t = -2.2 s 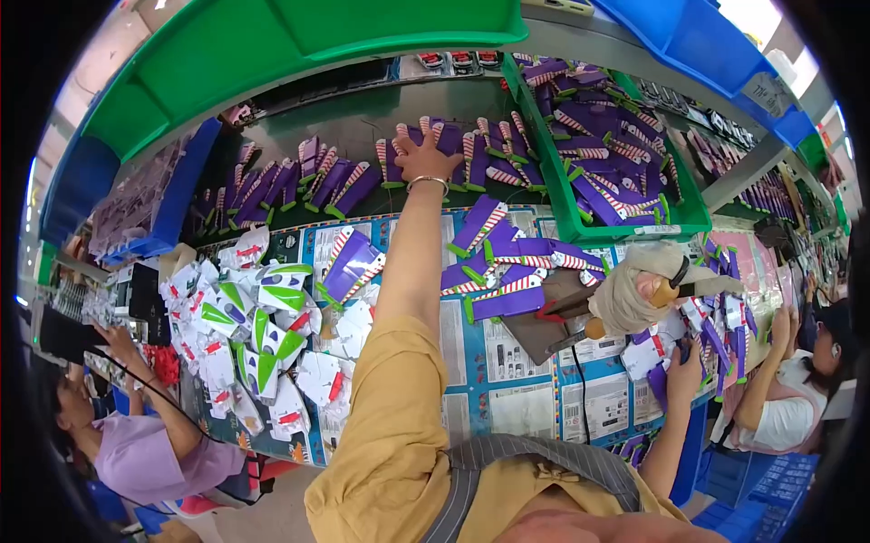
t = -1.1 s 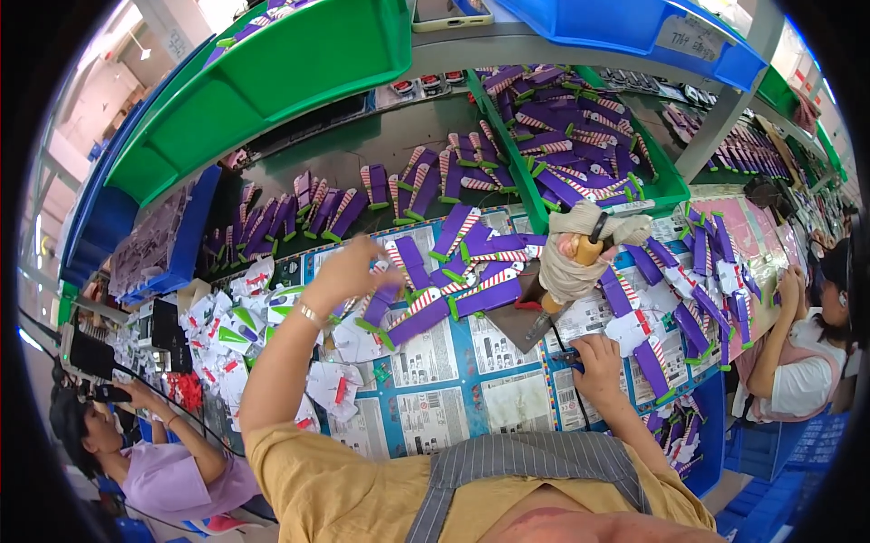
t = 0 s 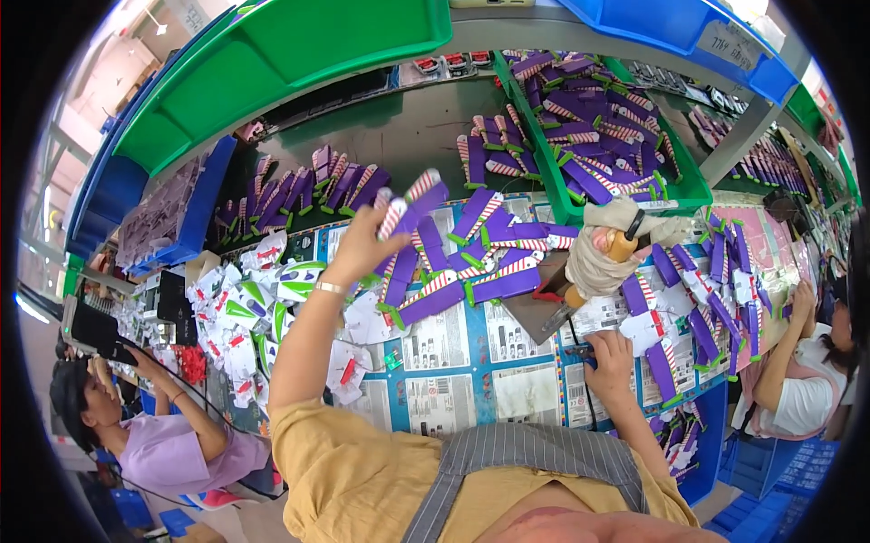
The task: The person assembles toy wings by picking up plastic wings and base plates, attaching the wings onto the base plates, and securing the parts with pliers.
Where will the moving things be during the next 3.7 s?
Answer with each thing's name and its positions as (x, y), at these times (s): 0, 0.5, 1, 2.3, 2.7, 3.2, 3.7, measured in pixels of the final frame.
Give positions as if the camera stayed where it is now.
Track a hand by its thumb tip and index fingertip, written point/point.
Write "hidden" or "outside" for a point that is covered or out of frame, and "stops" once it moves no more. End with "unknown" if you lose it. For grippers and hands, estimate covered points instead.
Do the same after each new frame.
bunch of purple toy wings: (412, 206) (381, 261) (381, 261) hidden hidden hidden hidden
bunch of purple toy wings: (355, 187) (358, 183) (363, 179) (408, 243) (373, 254) stops
bunch of purple toy wings: (491, 147) (491, 147) (491, 147) (491, 147) (491, 147) (501, 126) (493, 135)
left hand: (408, 239)/(397, 213) (374, 201)/(360, 193) (377, 193)/(358, 181) (403, 266)/(399, 214) (489, 134)/(446, 123) (497, 129)/(476, 123) (507, 123)/(504, 134)
right hand: (593, 360)/(591, 338) (592, 362)/(589, 341) (594, 362)/(592, 339) (592, 366)/(591, 339) (563, 151)/(555, 141) (512, 143)/(510, 127) (514, 158)/(508, 136)

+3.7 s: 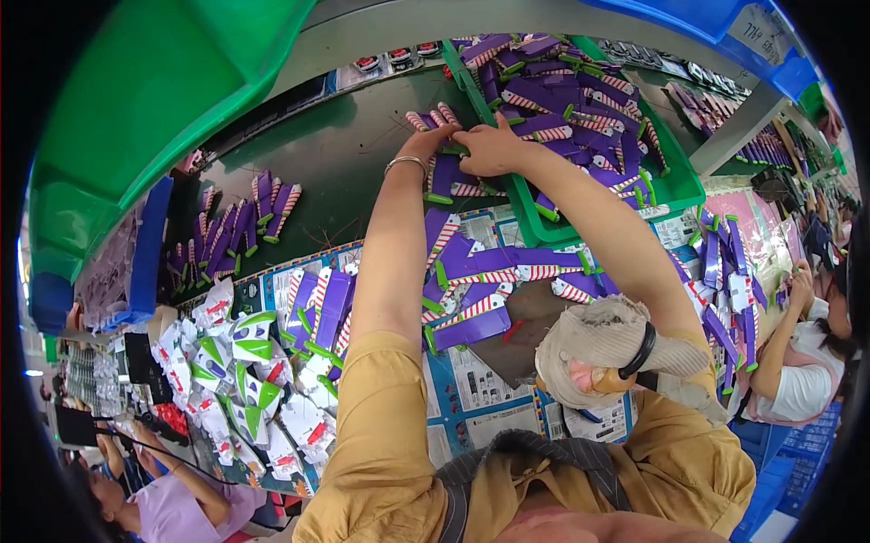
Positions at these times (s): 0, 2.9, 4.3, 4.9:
blue-handled pliers: (573, 396) (573, 396) (573, 396) (650, 331)
white base plate with red bar: hidden hidden (374, 437) (480, 434)
left hand: (458, 121)/(456, 133) outside (366, 457)/(352, 442) (477, 469)/(470, 452)
right hand: (468, 164)/(459, 136) (620, 431)/(577, 461) (604, 350)/(604, 336) (641, 333)/(649, 310)

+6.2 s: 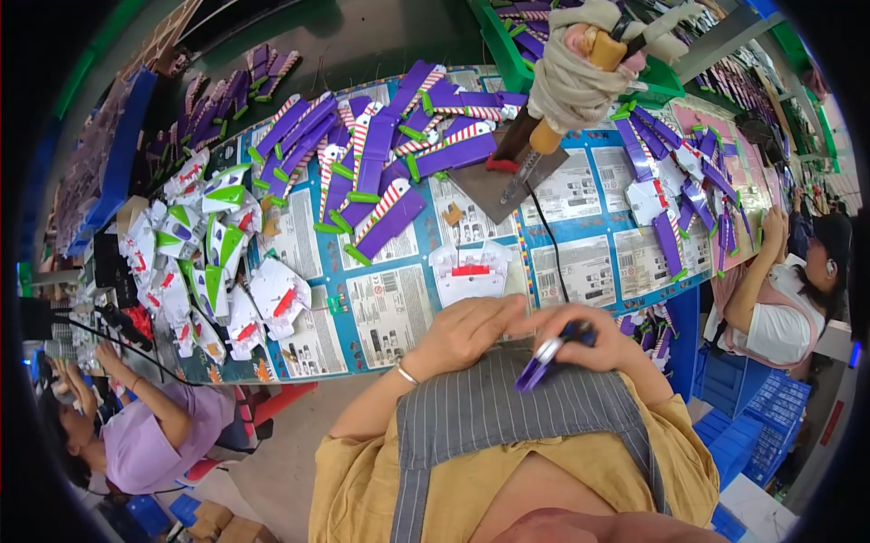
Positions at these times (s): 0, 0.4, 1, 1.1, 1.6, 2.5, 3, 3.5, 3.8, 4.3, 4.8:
blue-handled pliers: (576, 333) (534, 303) (532, 298) (528, 300) (532, 270) (503, 245) (492, 228) (491, 218) stops
white base plate with red bar: (470, 274) (468, 279) (473, 298) (473, 299) (467, 262) (452, 247) (446, 231) (451, 210) stops
purple toy wing with striped edge: (538, 365) (537, 269) (524, 306) (524, 308) (521, 289) (511, 281) (501, 277) (517, 255) (520, 252) (522, 252) (528, 250)
left hand: (504, 328)/(522, 302) (445, 286)/(413, 244) (475, 295)/(460, 251) (476, 294)/(462, 249) (459, 294)/(456, 253) (471, 274)/(458, 252) (464, 258)/(447, 230) (469, 234)/(459, 212) (474, 235)/(461, 213) (473, 233)/(459, 211) (480, 231)/(463, 210)
right hand: (553, 356)/(544, 340) (547, 299)/(535, 287) (523, 302)/(509, 275) (522, 304)/(507, 277) (515, 276)/(507, 245) (535, 242)/(534, 232) (522, 223)/(522, 217) (514, 225)/(517, 213) stops

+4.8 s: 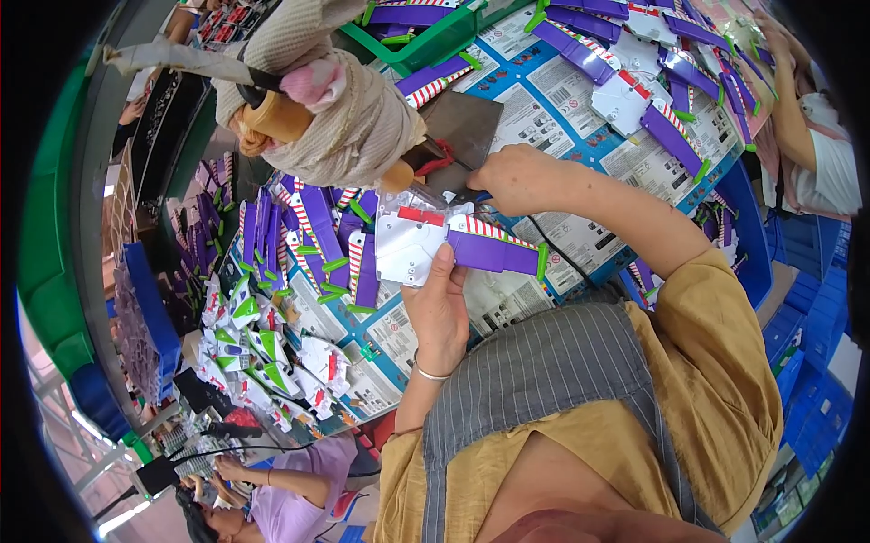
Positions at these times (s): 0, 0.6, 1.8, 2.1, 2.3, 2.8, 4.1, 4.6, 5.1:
blue-handled pliers: (476, 195) (501, 219) (500, 268) (488, 267) (490, 266) (491, 262) (503, 246) (491, 237) (489, 229)
white base plate with red bar: (412, 238) (455, 261) (479, 300) (476, 303) (479, 302) (480, 303) (494, 288) (499, 289) (486, 281)
purple toy wing with striped edge: (495, 247) (528, 274) (547, 299) (546, 303) (549, 301) (551, 297) (563, 289) stops
purple toy wing with striped edge: (363, 269) (363, 269) (442, 325) (442, 316) (441, 314) (435, 319) (419, 287) (423, 286) (416, 270)
left hand: (444, 247)/(424, 228) (481, 289)/(457, 261) (427, 311)/(427, 301) (438, 301)/(430, 296) (439, 299)/(429, 294) (444, 303)/(432, 298) (449, 283)/(466, 260) (459, 285)/(471, 263) (443, 269)/(455, 253)
right hand: (485, 211)/(484, 191) (520, 214)/(516, 208) (507, 274)/(473, 242) (516, 270)/(472, 255) (515, 271)/(490, 254) (511, 272)/(479, 250) (529, 238)/(518, 229) (522, 224)/(512, 213) (516, 215)/(512, 207)

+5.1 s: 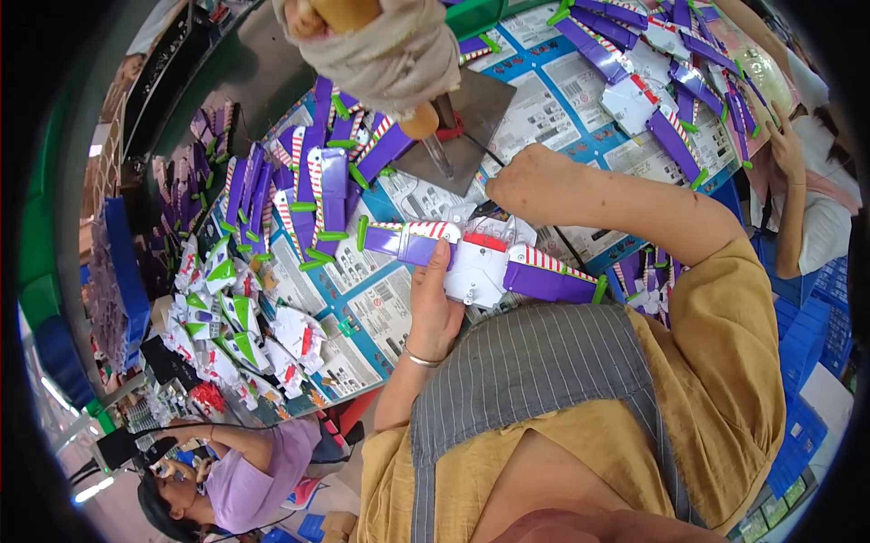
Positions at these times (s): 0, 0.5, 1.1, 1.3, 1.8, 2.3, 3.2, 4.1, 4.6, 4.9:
blue-handled pliers: (487, 209) (470, 171) (467, 173) (471, 172) (478, 173) (532, 220) (533, 226) (567, 64) (569, 163) (563, 236)
white base plate with red bar: (480, 261) (454, 221) (455, 224) (455, 222) (489, 247) (521, 271) (510, 274) (618, 151) (663, 92) (663, 92)
purple toy wing with striped edge: (553, 277) (541, 240) (541, 241) (541, 237) (566, 260) (585, 278) (574, 286) hidden hidden (690, 146)
purple toy wing with striped edge: (409, 242) (383, 195) (381, 199) (383, 197) (422, 220) (460, 243) (441, 252) hidden hidden (641, 35)
white base plate with red bar: (299, 338) (299, 338) (299, 338) (299, 338) (299, 338) (299, 338) (408, 320) (442, 264) (450, 264) (419, 269)
left hand: (437, 244)/(450, 229) (398, 204)/(423, 189) stops
right hand: (515, 198)/(512, 190) (492, 178)/(489, 171) (493, 176)/(484, 172) (492, 175)/(483, 173) (494, 176)/(486, 171) (557, 209)/(553, 208) (552, 236)/(538, 215) (561, 65)/(552, 43) (513, 76)/(501, 53) (548, 246)/(532, 225)

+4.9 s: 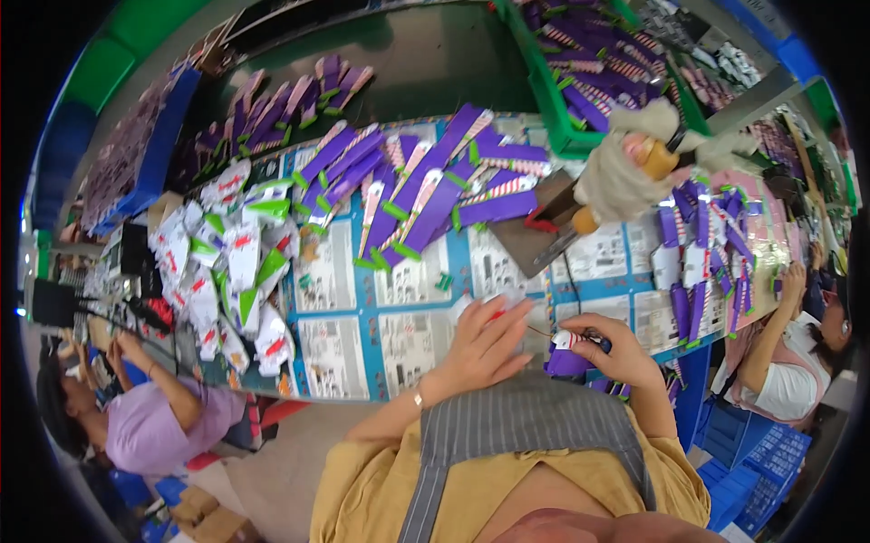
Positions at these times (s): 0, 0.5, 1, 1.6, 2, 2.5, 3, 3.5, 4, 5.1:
blue-handled pliers: (593, 339) (567, 341) (561, 342) (539, 341) (534, 318) (535, 298) (533, 263) (533, 263) (535, 263) (552, 330)
white base plate with red bar: (487, 318) (493, 332) (501, 336) (494, 333) (481, 308) (485, 303) (494, 266) (500, 264) (504, 266) (516, 348)
purple toy wing with striped edge: (567, 357) (554, 327) (534, 350) (528, 355) (524, 343) (527, 342) (532, 316) (537, 310) (539, 310) (560, 373)
left hand: (521, 351)/(523, 322) (484, 339)/(455, 305) (493, 336)/(476, 291) (487, 329)/(471, 288) (496, 334)/(487, 306) (498, 329)/(489, 307) (504, 295)/(492, 266) (510, 291)/(495, 262) (516, 295)/(497, 262) (465, 351)/(479, 298)
right hand: (579, 343)/(573, 323) (572, 346)/(559, 331) (550, 345)/(550, 334) (539, 346)/(525, 319) (540, 334)/(533, 298) (548, 310)/(556, 296) (552, 274)/(552, 268) (547, 276)/(546, 264) (551, 274)/(547, 265) (571, 332)/(572, 333)

